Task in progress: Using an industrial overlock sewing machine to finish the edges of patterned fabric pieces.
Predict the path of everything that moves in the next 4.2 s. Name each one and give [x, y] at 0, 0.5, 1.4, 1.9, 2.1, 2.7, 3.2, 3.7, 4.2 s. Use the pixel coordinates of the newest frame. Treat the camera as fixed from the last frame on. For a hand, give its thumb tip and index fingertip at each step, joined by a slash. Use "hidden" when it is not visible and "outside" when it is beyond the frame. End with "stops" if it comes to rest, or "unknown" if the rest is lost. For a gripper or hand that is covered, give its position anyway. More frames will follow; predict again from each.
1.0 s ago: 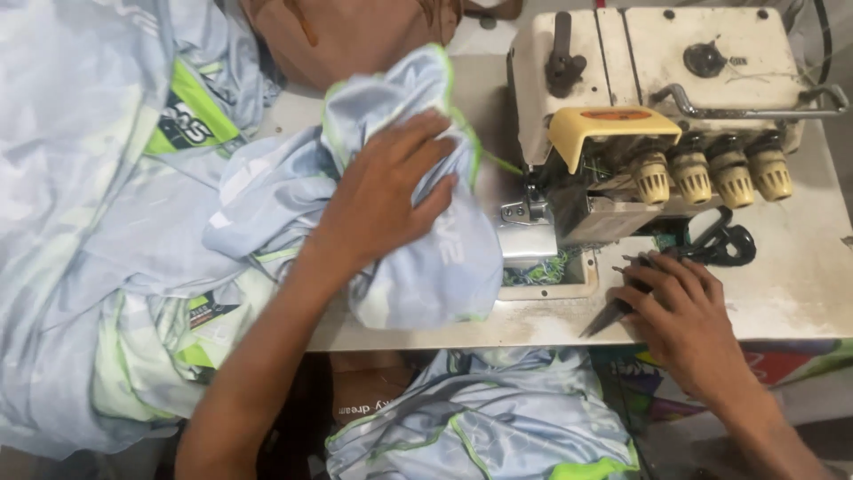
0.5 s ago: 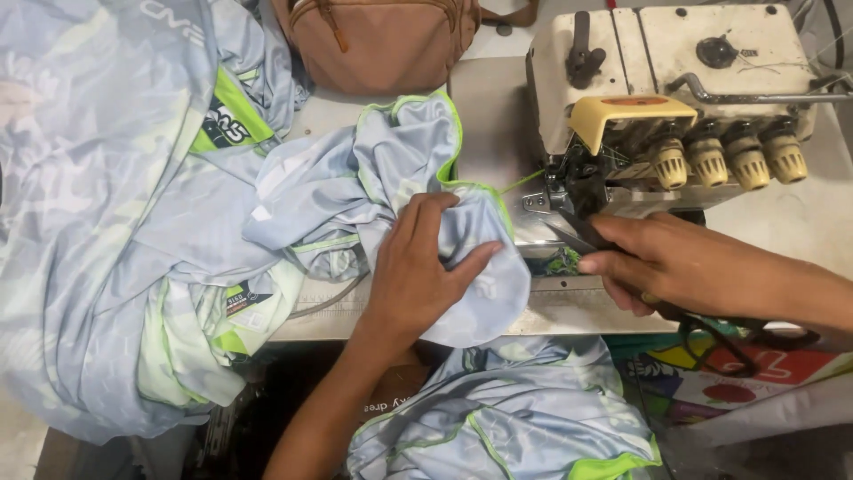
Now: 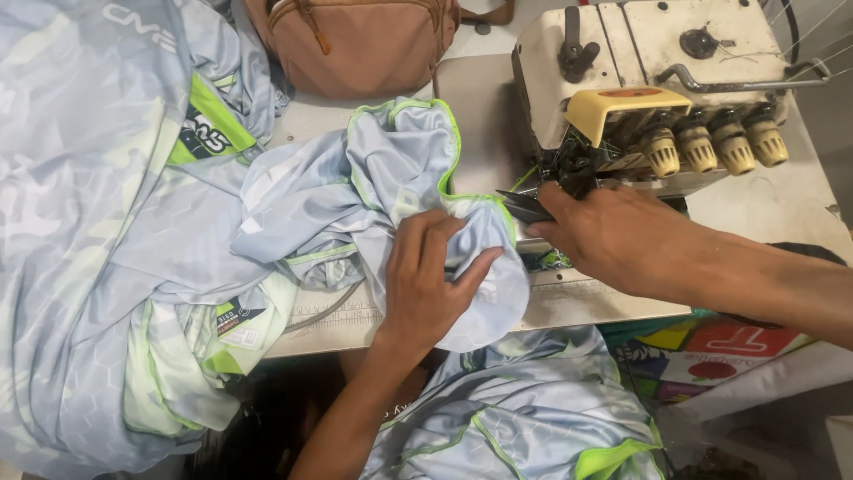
black-handled scissors: [613, 233] [593, 231] [569, 227] stops
left hand: [499, 246]/[459, 226] [497, 243]/[459, 226] [408, 263]/[399, 252] [406, 264]/[396, 252] [406, 265]/[396, 251] [405, 267]/[395, 252] [402, 271]/[396, 254] [398, 270]/[395, 254] [433, 267]/[426, 252]
right hand: [538, 235]/[566, 221] [522, 227]/[552, 218] [530, 235]/[555, 223] stops

